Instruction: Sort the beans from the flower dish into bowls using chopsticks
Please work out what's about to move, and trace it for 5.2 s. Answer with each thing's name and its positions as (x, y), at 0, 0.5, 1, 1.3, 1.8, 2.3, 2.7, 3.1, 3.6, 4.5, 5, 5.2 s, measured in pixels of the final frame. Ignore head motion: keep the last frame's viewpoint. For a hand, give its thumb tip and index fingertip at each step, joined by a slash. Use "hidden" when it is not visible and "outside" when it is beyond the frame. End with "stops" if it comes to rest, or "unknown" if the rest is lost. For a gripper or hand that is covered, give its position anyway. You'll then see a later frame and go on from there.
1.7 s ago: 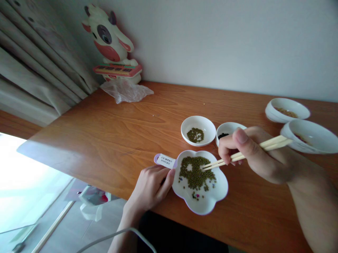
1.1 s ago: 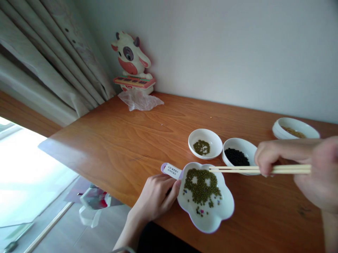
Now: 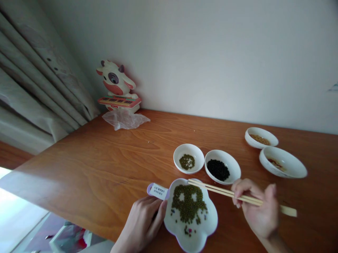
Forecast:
pair of wooden chopsticks: (240, 197) (230, 201) (224, 204) (226, 206) (232, 205) (229, 207) (226, 206) (227, 209) stops
right hand: (280, 189)/(238, 200) (258, 185)/(229, 204) (252, 185)/(224, 208) (255, 190)/(224, 210) (263, 194)/(226, 208) (258, 194)/(224, 210) (251, 194)/(222, 210) (251, 198)/(221, 213) (251, 199)/(222, 215) (253, 201)/(219, 214) (248, 196)/(219, 213) (250, 198)/(221, 215)

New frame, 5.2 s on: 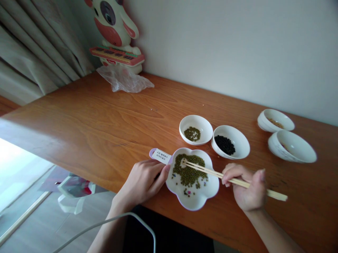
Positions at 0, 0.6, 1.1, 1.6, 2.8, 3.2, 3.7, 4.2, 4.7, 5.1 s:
pair of wooden chopsticks: (234, 181) (272, 173) (271, 111) (293, 144) (235, 143) (235, 143) (230, 142) stops
right hand: (265, 172)/(226, 183) outside/(253, 176) (308, 68)/(245, 124) (291, 102)/(250, 157) (226, 122)/(220, 154) (224, 123)/(220, 156) (222, 124)/(216, 157) (221, 121)/(215, 154) (222, 122)/(215, 154) (225, 120)/(216, 153)

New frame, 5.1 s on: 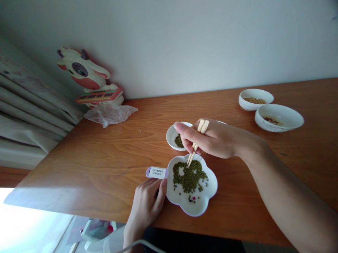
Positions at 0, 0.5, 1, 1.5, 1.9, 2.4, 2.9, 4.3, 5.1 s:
pair of wooden chopsticks: (196, 143) (194, 143) (194, 144) (193, 143) (195, 143) (193, 145) (193, 145) (192, 146) (239, 100)
right hand: (179, 128)/(194, 154) (177, 128)/(193, 155) (178, 128)/(194, 156) (177, 127)/(193, 155) (178, 128)/(194, 155) (175, 130)/(192, 157) (175, 132)/(191, 158) (174, 132)/(190, 159) (243, 54)/(217, 113)

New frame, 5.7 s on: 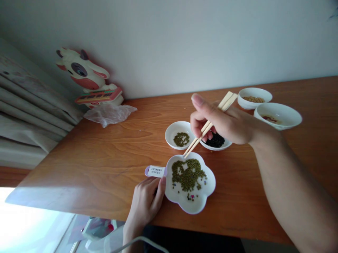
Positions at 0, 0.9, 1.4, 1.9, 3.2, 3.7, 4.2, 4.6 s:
pair of wooden chopsticks: (209, 125) (197, 139) (194, 140) (194, 144) (191, 149) (191, 152) (186, 157) (180, 172)
right hand: (196, 100)/(203, 140) (182, 121)/(196, 151) (178, 127)/(192, 153) (174, 131)/(191, 158) (168, 141)/(191, 164) (166, 145)/(192, 169) (161, 151)/(186, 172) (152, 171)/(184, 188)

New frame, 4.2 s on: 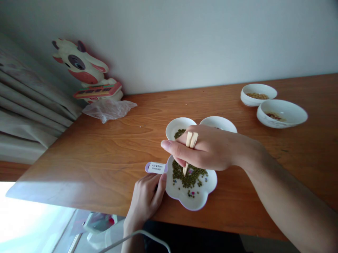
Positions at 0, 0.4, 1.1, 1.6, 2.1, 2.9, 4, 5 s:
pair of wooden chopsticks: (189, 153) (183, 169) (198, 138) (198, 139) (196, 141) (195, 142) (217, 111) (191, 142)
right hand: (162, 147)/(188, 169) (153, 168)/(186, 185) (177, 130)/(200, 152) (178, 131)/(198, 152) (175, 134)/(196, 155) (173, 134)/(195, 156) (196, 78)/(199, 126) (170, 133)/(189, 155)

